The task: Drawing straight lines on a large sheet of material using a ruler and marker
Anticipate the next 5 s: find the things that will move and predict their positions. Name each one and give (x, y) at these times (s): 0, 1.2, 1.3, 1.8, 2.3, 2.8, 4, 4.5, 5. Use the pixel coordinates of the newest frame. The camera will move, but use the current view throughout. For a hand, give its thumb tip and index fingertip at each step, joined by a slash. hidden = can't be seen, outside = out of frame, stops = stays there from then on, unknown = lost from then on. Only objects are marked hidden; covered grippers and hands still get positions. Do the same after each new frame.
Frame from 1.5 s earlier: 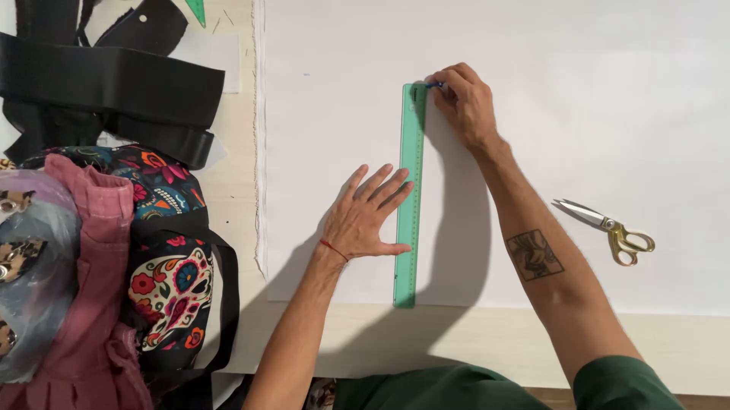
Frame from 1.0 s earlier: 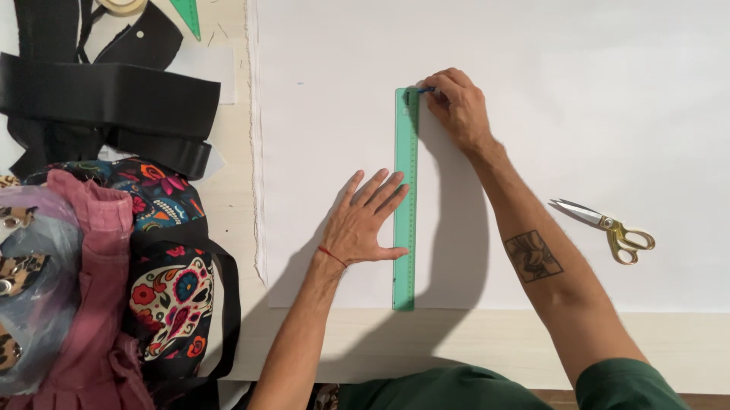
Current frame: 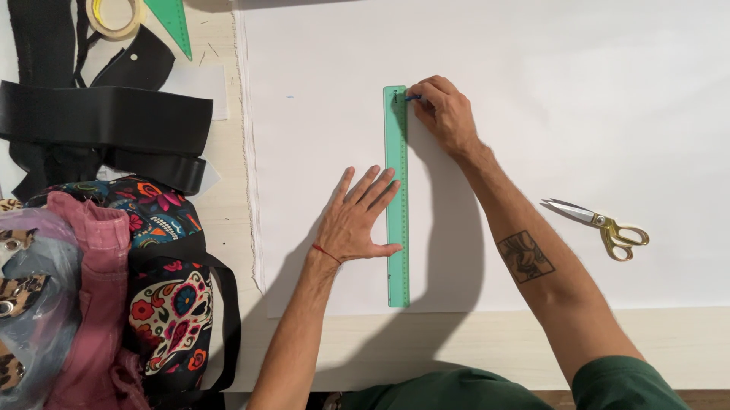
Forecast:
green straight ruler: (397, 196) (391, 202) (391, 203) (392, 204) (392, 215) (452, 241) (580, 202) (580, 203) (577, 209)
small blue marker: (414, 98) (412, 88) (408, 88) (412, 89) (552, 162) (661, 249) (663, 298) (670, 193) (597, 91)
gold-handled scissors: (601, 222) (601, 222) (601, 222) (601, 222) (601, 222) (686, 233) outside stops
left hand: (402, 247)/(399, 181) (407, 254)/(392, 187) (407, 252)/(392, 188) (407, 253)/(392, 189) (407, 260)/(390, 196) (463, 284)/(453, 218) (585, 254)/(579, 185) (584, 256)/(582, 188) (584, 261)/(580, 193)
right hand: (418, 102)/(409, 96) (415, 91)/(410, 87) (411, 93)/(406, 87) (417, 92)/(411, 88) (549, 165)/(551, 153) (660, 251)/(678, 224) (654, 297)/(658, 295) (666, 196)/(671, 188) (597, 94)/(594, 89)

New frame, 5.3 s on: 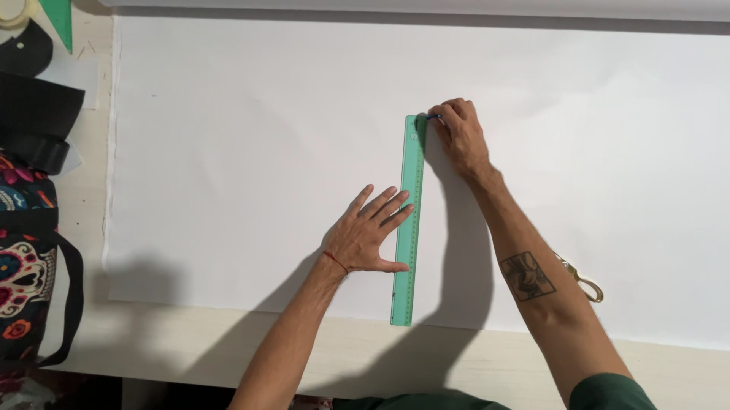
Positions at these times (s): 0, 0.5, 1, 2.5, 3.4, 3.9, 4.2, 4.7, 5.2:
green straight ruler: (408, 220) (408, 217) (410, 216) (411, 211) (408, 211) (374, 226) (313, 214) (244, 127) (234, 113)
small blue marker: (433, 116) (432, 117) (432, 117) (437, 108) (441, 103) (444, 270) (391, 272) (324, 162) (315, 151)
left hand: (411, 270)/(413, 207) (412, 268)/(414, 206) (412, 264)/(413, 203) (422, 263)/(414, 197) (420, 262)/(411, 197) (392, 252)/(363, 210) (325, 238)/(298, 207) (238, 177)/(227, 135) (226, 171)/(215, 120)
right hand: (432, 120)/(430, 113) (432, 119)/(430, 112) (433, 120)/(430, 113) (440, 109)/(436, 105) (446, 107)/(440, 101) (456, 276)/(442, 267) (393, 277)/(386, 260) (324, 166)/(323, 160) (315, 155)/(312, 150)

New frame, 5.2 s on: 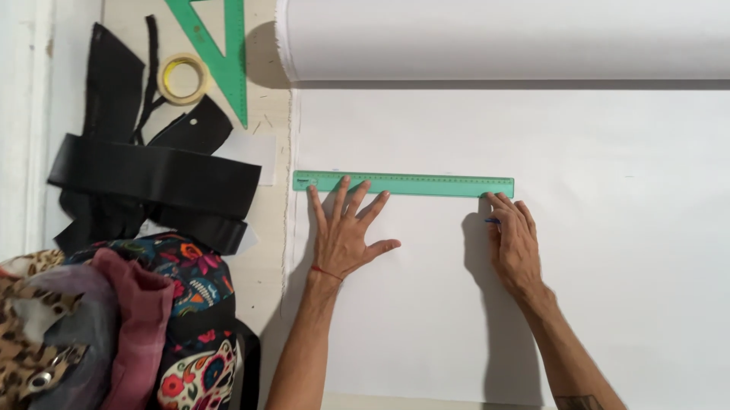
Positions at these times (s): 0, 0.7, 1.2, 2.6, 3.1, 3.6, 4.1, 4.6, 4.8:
green straight ruler: (404, 184) (396, 180) (395, 180) (403, 179) (406, 179) (533, 204) (544, 186) stops
small blue marker: (492, 221) (461, 173) (454, 170) (360, 164) (481, 218) (616, 279) (679, 270) (659, 191) (637, 171)
left hand: (402, 246)/(389, 193) (404, 244)/(389, 191) (403, 243)/(388, 189) (402, 244)/(383, 194) (401, 237)/(377, 204) (534, 274)/(516, 211) (540, 254)/(524, 194) stops
right hand: (490, 225)/(490, 220) (462, 173)/(458, 170) (459, 169)/(456, 167) (361, 169)/(364, 166) (348, 201)/(348, 196) (619, 287)/(626, 281) (677, 272)/(687, 271) (660, 191)/(666, 189) (642, 175)/(644, 169)

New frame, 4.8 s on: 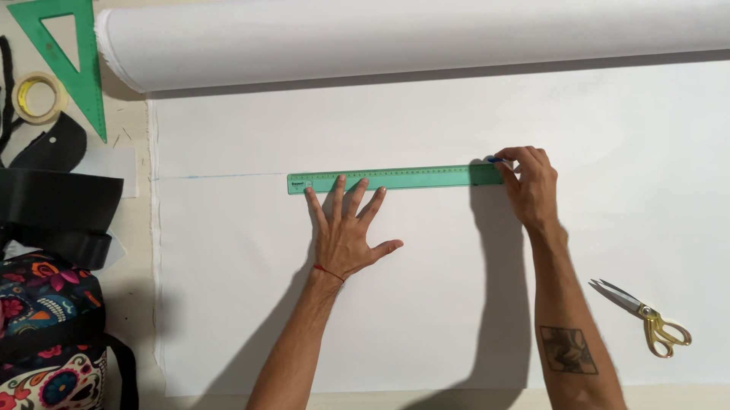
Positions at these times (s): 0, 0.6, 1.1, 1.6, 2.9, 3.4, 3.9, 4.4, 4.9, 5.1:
green straight ruler: (397, 179) (394, 178) (392, 177) (399, 179) (465, 343) (593, 383) (546, 309) (542, 279) stops
small blue marker: (494, 158) (483, 161) (447, 159) (288, 167) (629, 316) (462, 294) outside hidden hidden hidden
gold-handled scissors: (647, 313) (647, 313) (647, 313) (647, 313) (644, 300) (443, 265) (386, 271) stops
left hand: (403, 246)/(386, 189) (404, 245)/(386, 188) (404, 244)/(385, 186) (404, 245)/(386, 189) (482, 397)/(450, 346) outside/(567, 389) (571, 333)/(533, 267) (553, 310)/(543, 240) (556, 311)/(539, 243) (555, 311)/(538, 242)
right hand: (498, 162)/(499, 156) (487, 162)/(485, 157) (448, 161)/(446, 158) (295, 166)/(289, 162) (636, 326)/(624, 296) (467, 301)/(460, 288) outside outside outside outside

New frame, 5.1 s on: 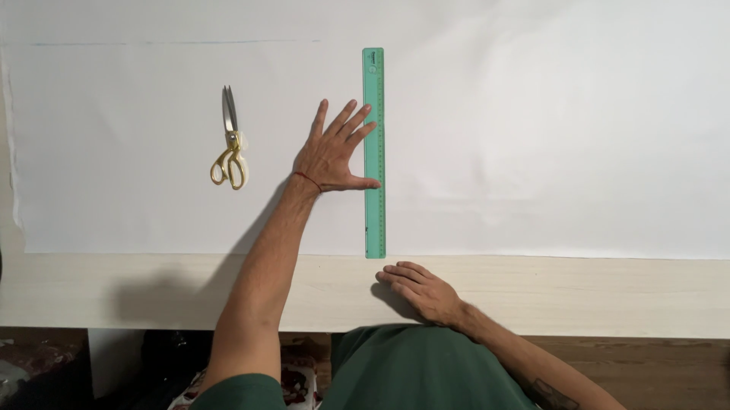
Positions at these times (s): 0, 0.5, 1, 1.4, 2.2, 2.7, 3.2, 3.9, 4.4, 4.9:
small blue marker: hidden (412, 94) (389, 51) (388, 52) (387, 55) (388, 57) (389, 54) (390, 44) stops
right hand: (399, 293)/(387, 285) (409, 94)/(408, 88) (388, 55)/(386, 47) (389, 55)/(385, 50) (390, 58)/(383, 52) (388, 60)/(383, 54) (390, 57)/(384, 52) (391, 48)/(386, 42) (389, 45)/(385, 41) (384, 45)/(382, 45)

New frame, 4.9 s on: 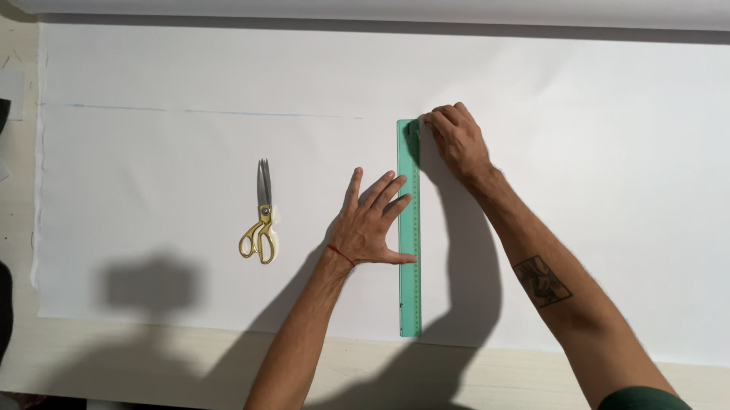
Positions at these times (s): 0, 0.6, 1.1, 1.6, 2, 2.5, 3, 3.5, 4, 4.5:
green straight ruler: (408, 228) (414, 236) (527, 254) (555, 249) (572, 247) (574, 248) (575, 253) (577, 255) (581, 255) (581, 250)
small blue marker: (428, 122) (549, 145) (651, 281) (644, 280) (645, 283) (645, 284) (636, 170) (593, 143) stops
left hand: (421, 262)/(410, 196) (423, 266)/(411, 202) (538, 289)/(530, 218) (568, 284)/(555, 216) (584, 283)/(575, 213) (585, 285)/(575, 216) (585, 290)/(579, 219) (588, 290)/(577, 220) (593, 287)/(581, 218) (591, 277)/(580, 211)
right hand: (428, 123)/(425, 121) (545, 146)/(552, 141) (649, 283)/(657, 279) (642, 282)/(646, 278) (645, 285)/(647, 282) (646, 286)/(648, 283) (630, 169)/(638, 160) (594, 147)/(591, 140) stops

